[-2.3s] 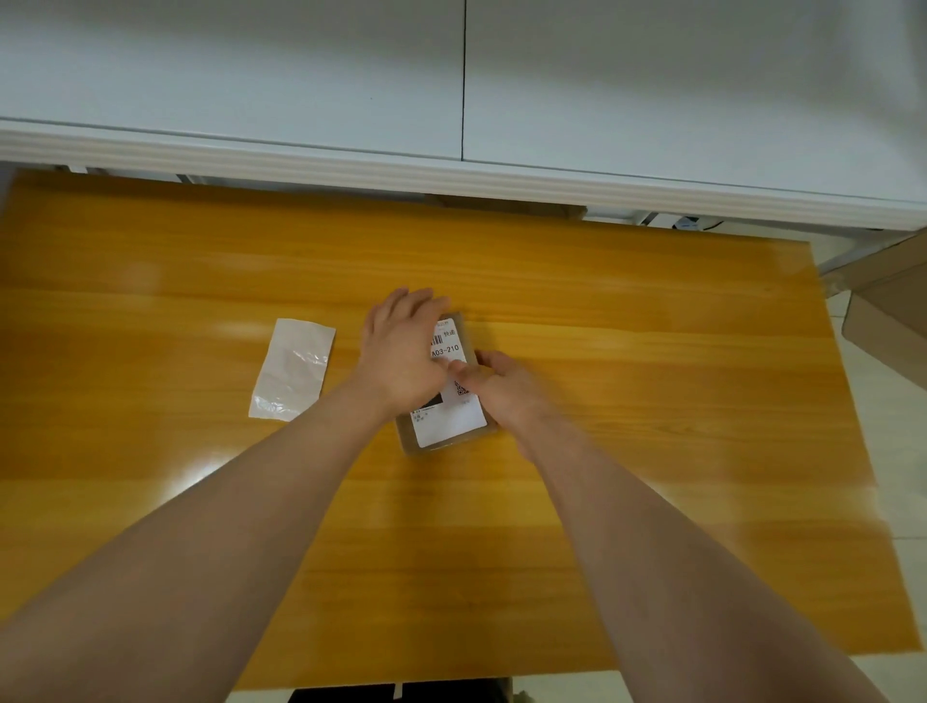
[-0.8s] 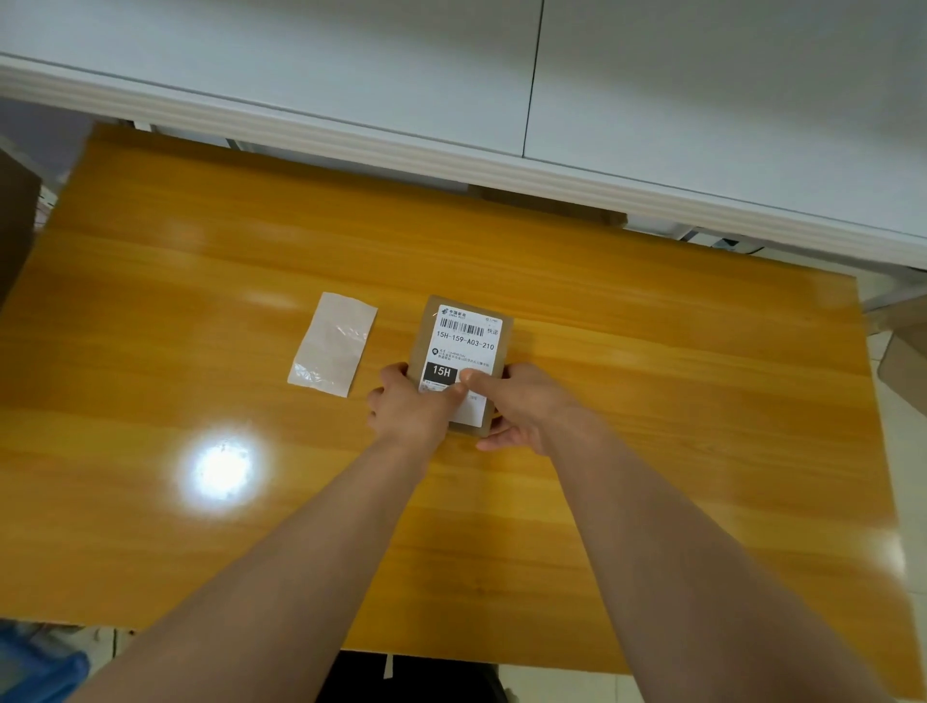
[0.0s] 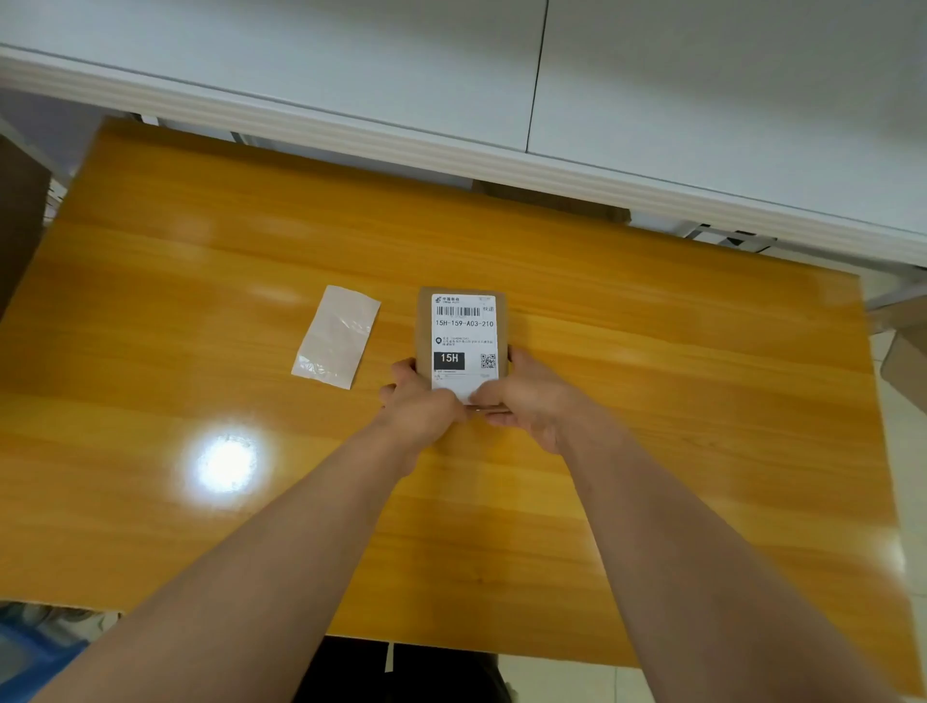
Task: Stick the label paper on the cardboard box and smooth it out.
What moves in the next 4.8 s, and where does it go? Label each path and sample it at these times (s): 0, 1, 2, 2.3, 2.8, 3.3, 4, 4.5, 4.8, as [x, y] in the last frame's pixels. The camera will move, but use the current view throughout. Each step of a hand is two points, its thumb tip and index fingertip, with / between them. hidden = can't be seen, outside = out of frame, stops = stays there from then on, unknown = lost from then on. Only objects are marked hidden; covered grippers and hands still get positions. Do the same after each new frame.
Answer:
left hand: [471, 411]/[424, 368] [469, 397]/[429, 372] [463, 408]/[438, 375] [468, 417]/[442, 376] [486, 376]/[433, 355] [473, 344]/[426, 293] [467, 344]/[430, 294] [453, 335]/[431, 300] [463, 332]/[440, 306]
right hand: [468, 399]/[476, 357] [472, 406]/[491, 348] [468, 395]/[493, 360] [474, 418]/[487, 367] [475, 375]/[520, 321] [470, 351]/[524, 330] [469, 330]/[512, 331] [450, 348]/[524, 338] [445, 325]/[515, 336]

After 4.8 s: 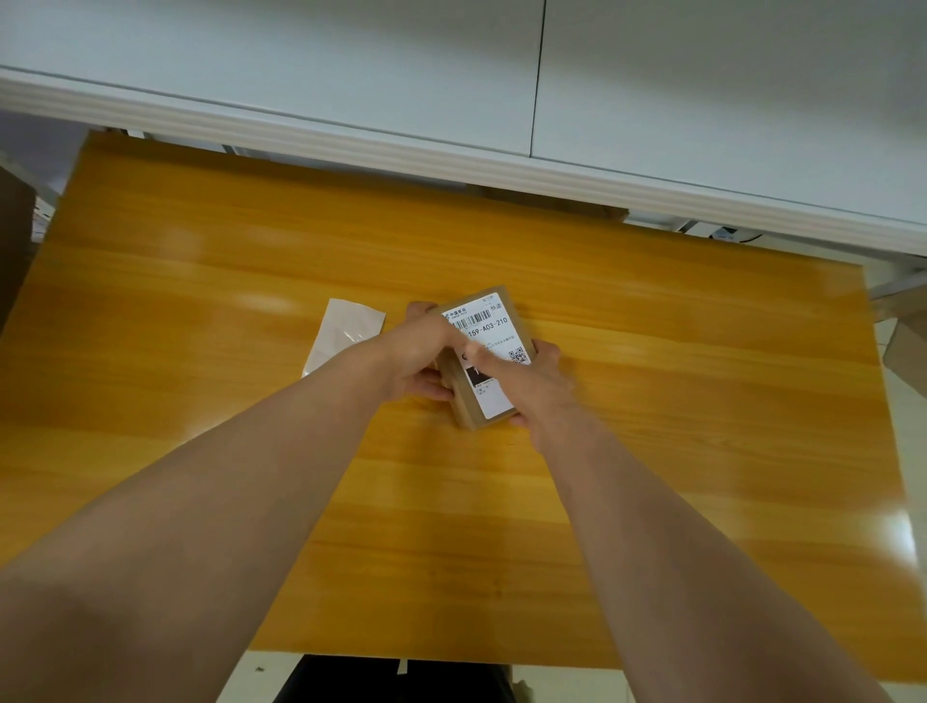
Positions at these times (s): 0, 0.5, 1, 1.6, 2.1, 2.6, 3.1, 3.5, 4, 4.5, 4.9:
small cardboard box with white shipping label: [485, 357] [484, 358] [485, 359] [484, 354] [481, 348] [484, 352] [487, 354] [488, 358] [479, 371] stops
left hand: [474, 345]/[448, 316] [469, 326]/[444, 315] [471, 313]/[446, 315] [484, 396]/[432, 331] [482, 384]/[460, 337] [470, 421]/[435, 334] [459, 425]/[442, 340] [445, 424]/[458, 348] [463, 426]/[458, 397] [456, 404]/[478, 394] [472, 346]/[441, 265]
right hand: [456, 339]/[524, 343] [466, 333]/[528, 347] [487, 322]/[528, 346] [484, 371]/[529, 352] [488, 369]/[500, 360] [489, 411]/[495, 375] [504, 434]/[504, 374] [514, 437]/[506, 374] [503, 419]/[497, 396] [520, 401]/[523, 392] [503, 358]/[545, 304]

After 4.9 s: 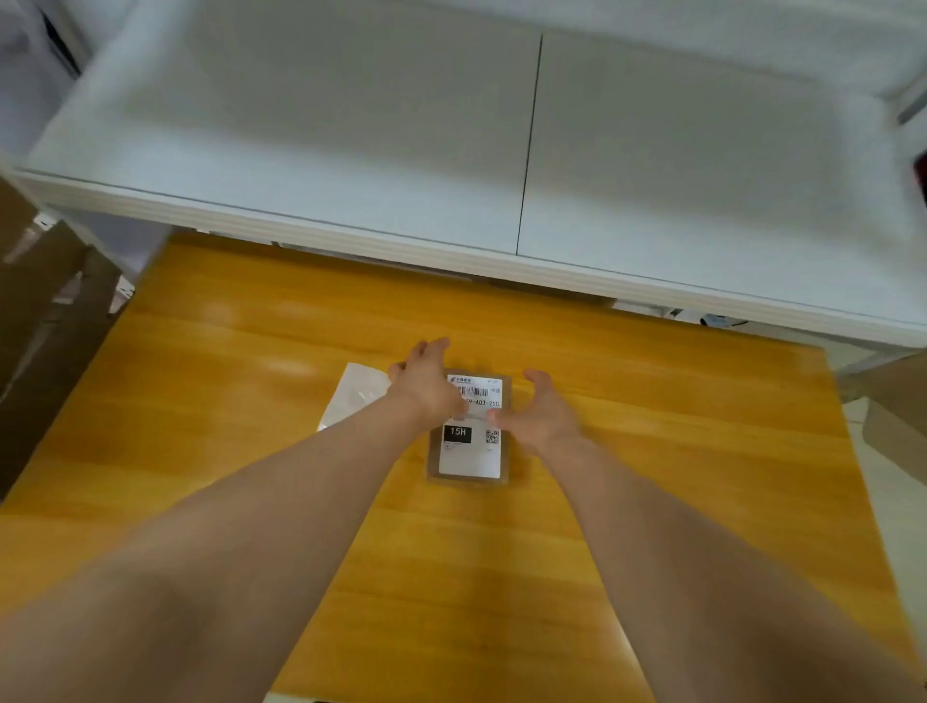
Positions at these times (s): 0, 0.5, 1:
left hand: [464, 404]/[441, 338] [477, 391]/[471, 368] [453, 366]/[470, 365]
right hand: [490, 415]/[528, 372] [504, 380]/[497, 378] [511, 371]/[498, 379]

